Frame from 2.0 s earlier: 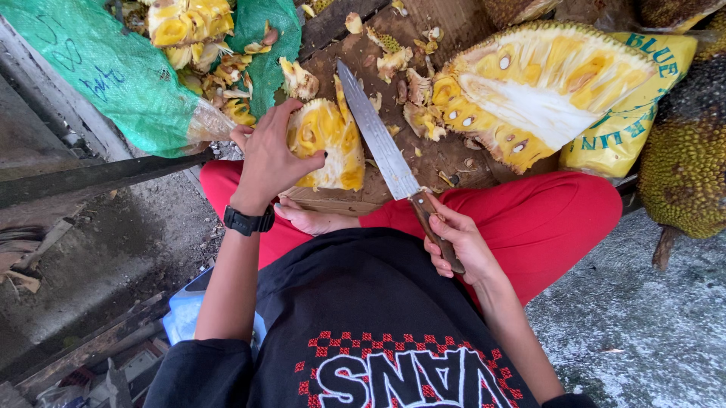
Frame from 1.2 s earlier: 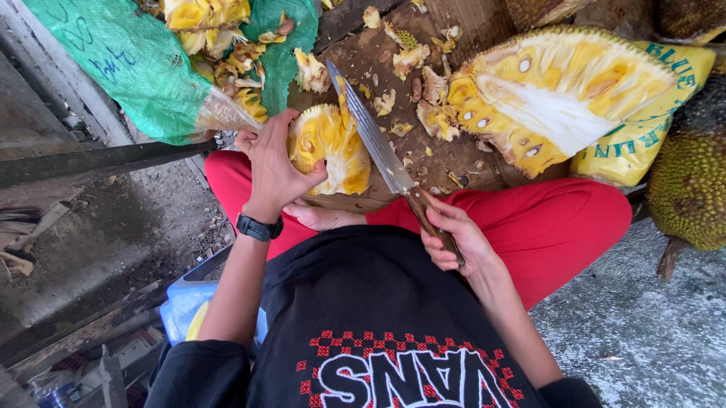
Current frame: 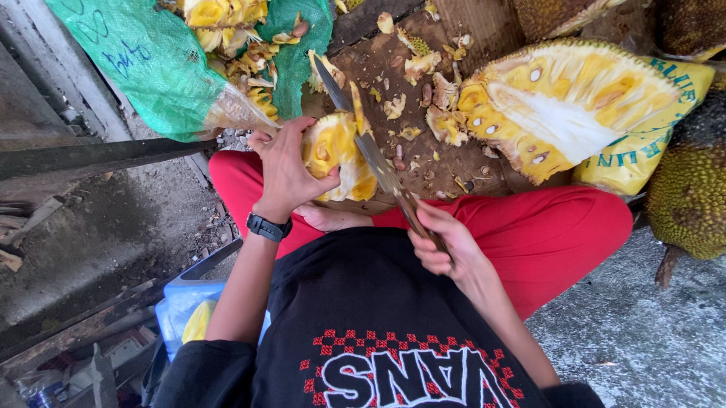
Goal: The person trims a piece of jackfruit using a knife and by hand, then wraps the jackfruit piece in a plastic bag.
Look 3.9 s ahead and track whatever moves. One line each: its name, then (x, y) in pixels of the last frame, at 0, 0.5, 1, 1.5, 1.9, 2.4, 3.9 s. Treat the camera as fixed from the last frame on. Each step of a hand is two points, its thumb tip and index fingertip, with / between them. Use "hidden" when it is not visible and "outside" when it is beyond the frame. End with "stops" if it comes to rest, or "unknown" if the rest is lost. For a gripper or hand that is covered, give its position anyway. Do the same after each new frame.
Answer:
large knife with wooden handle: (382, 170) (410, 168) (379, 155) (377, 159) (382, 162) (422, 148) (407, 177)
left hand: (336, 169)/(311, 121) (337, 157)/(311, 113) (345, 154)/(318, 111) (342, 147)/(315, 108) (340, 148)/(318, 110) (327, 156)/(312, 113) (336, 154)/(323, 116)
right hand: (423, 210)/(403, 203) (440, 223)/(438, 187) (413, 237)/(421, 186) (407, 222)/(402, 163) (411, 222)/(404, 165) (454, 224)/(454, 174) (443, 244)/(439, 194)

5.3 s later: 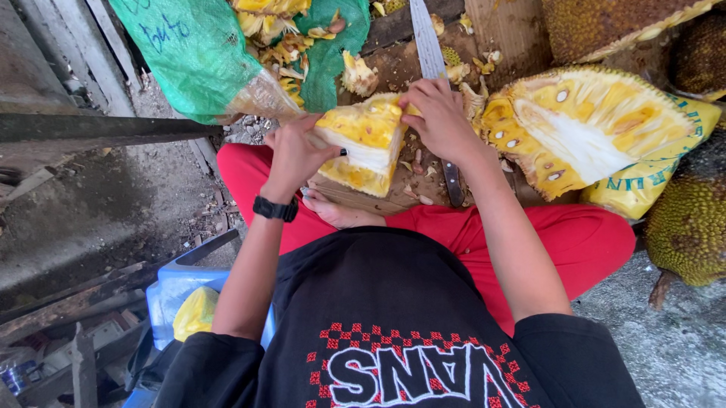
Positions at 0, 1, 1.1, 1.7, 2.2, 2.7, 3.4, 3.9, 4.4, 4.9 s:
small peeled jackfruit chunk: (361, 145) (385, 134) stops
left hand: (341, 152)/(322, 115) (377, 162)/(363, 83) (378, 162)/(363, 83) (385, 164)/(370, 83) (385, 168)/(371, 86) (388, 177)/(380, 96) (388, 175)/(388, 99) (387, 176)/(388, 100) (388, 175)/(386, 97) (391, 178)/(392, 100)
right hand: (404, 122)/(403, 108) (420, 156)/(427, 149) (423, 153)/(427, 144) (412, 155)/(415, 151) (460, 135)/(454, 117) (425, 152)/(426, 133) (421, 166)/(426, 143) (432, 151)/(429, 138) (437, 150)/(436, 142) (434, 157)/(438, 145)

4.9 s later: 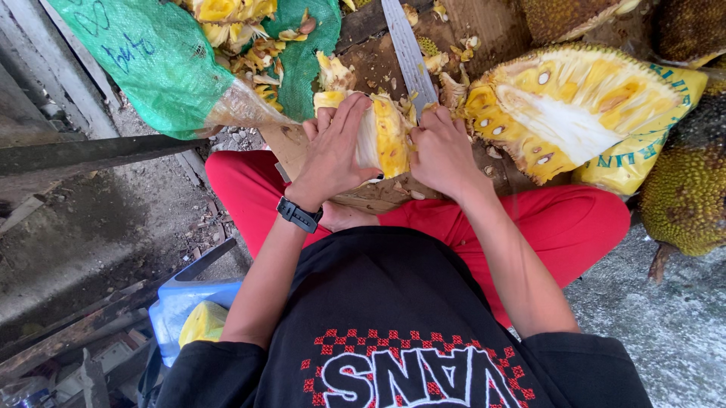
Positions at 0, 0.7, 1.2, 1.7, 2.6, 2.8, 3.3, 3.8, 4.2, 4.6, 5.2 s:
left hand: (375, 178)/(367, 100) (376, 179)/(376, 107) (369, 177)/(381, 107) (370, 176)/(375, 101) (371, 176)/(372, 101) (370, 175)/(371, 101) (368, 179)/(370, 105) (364, 178)/(363, 103) (365, 177)/(367, 103) stops
right hand: (418, 153)/(421, 140) (408, 183)/(411, 144) (396, 186)/(408, 154) (399, 177)/(421, 152) (394, 163)/(404, 147) (382, 171)/(396, 155) (394, 163)/(408, 158) (436, 120)/(441, 120) (408, 149)/(409, 149) (403, 151)/(408, 148) (406, 155)/(403, 149)

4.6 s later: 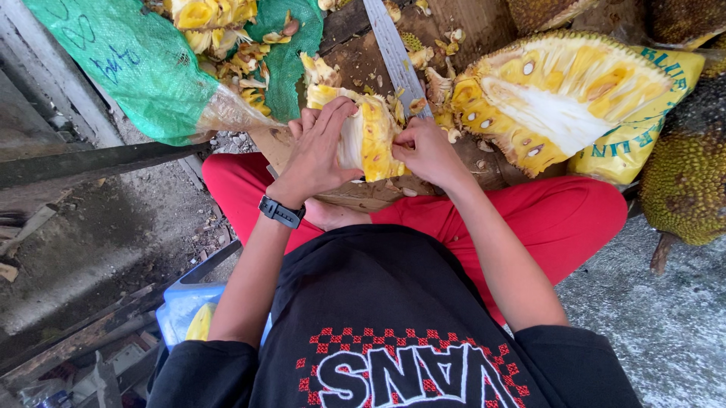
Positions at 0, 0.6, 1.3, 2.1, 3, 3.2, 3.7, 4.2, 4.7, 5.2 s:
small peeled jackfruit chunk: (360, 134) (360, 135) (361, 135) (348, 136) (361, 144) (358, 153) (358, 155) (354, 156) (349, 152) (356, 157)
left hand: (359, 179)/(354, 108) (355, 181)/(351, 111) (364, 182)/(361, 119) (352, 172)/(299, 110) (349, 163)/(314, 95) (349, 174)/(313, 106) (346, 177)/(312, 110) (348, 177)/(310, 111) (348, 174)/(309, 111) (352, 179)/(311, 112)
right hand: (393, 151)/(399, 148) (396, 155)/(393, 149) (382, 162)/(394, 167) (370, 166)/(381, 154) (407, 160)/(403, 155) (405, 171)/(403, 164) (410, 161)/(409, 152) (374, 167)/(380, 146) (378, 160)/(379, 153) (385, 155)/(387, 148)

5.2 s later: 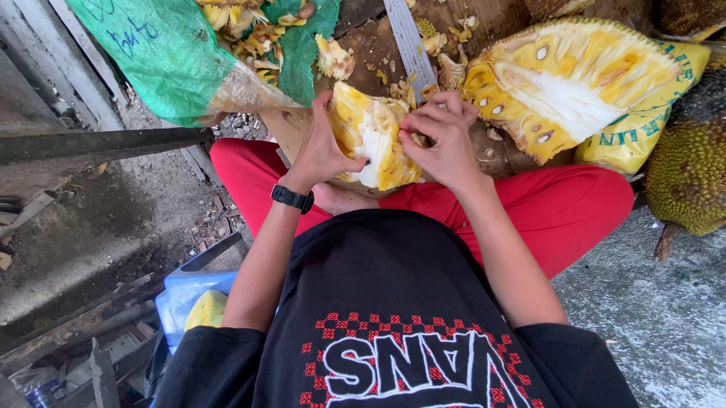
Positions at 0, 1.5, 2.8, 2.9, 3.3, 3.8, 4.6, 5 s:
large knife with wooden handle: (419, 69) (419, 69) (406, 99) (407, 99) (403, 86) (392, 66) (426, 109) (401, 143)
small peeled jackfruit chunk: (372, 137) (380, 128) (390, 108) (387, 108) (381, 105) (379, 105) (375, 153) (379, 141)
left hand: (367, 160)/(329, 90) (378, 152)/(340, 82) (384, 128)/(358, 57) (380, 125)/(354, 54) (374, 118)/(352, 50) (370, 120)/(352, 51) (365, 177)/(334, 112) (376, 164)/(330, 104)
right hand: (403, 134)/(406, 125) (407, 128)/(411, 127) (449, 148)/(458, 122) (448, 150)/(459, 123) (445, 136)/(455, 113) (430, 115)/(438, 101) (470, 183)/(478, 159) (435, 207)/(445, 191)

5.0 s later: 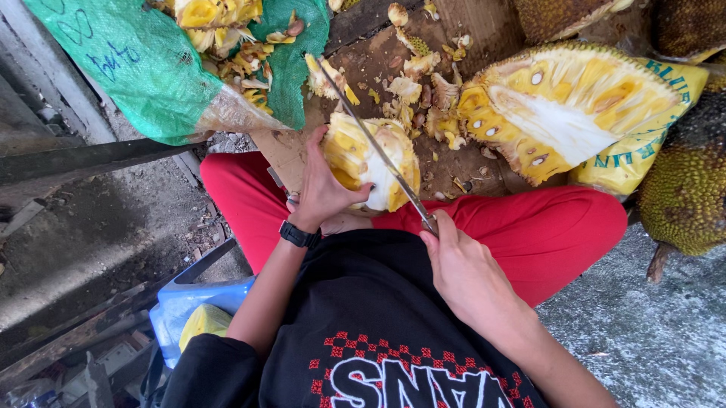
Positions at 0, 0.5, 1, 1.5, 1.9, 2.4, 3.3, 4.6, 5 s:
large knife with wooden handle: (392, 168) (406, 166) (425, 176) (454, 159) (395, 154) (379, 125) (404, 82) stops
small peeled jackfruit chunk: (371, 162) (379, 159) (375, 157) (364, 150) (361, 147) (360, 147) (369, 163) (359, 151) (360, 156)
left hand: (368, 184)/(322, 126) (382, 182)/(336, 124) (379, 175)/(333, 116) (356, 169)/(318, 112) (347, 165)/(315, 105) (348, 166)/(316, 107) (353, 184)/(333, 117) (341, 174)/(327, 98) (343, 178)/(330, 105)
right hand: (425, 237)/(436, 219) (418, 211)/(437, 211) (437, 224)/(460, 227) (469, 201)/(486, 205) (432, 212)/(447, 193) (418, 184)/(432, 174) (424, 130)/(414, 107) (434, 132)/(423, 135) (405, 149)/(392, 134)

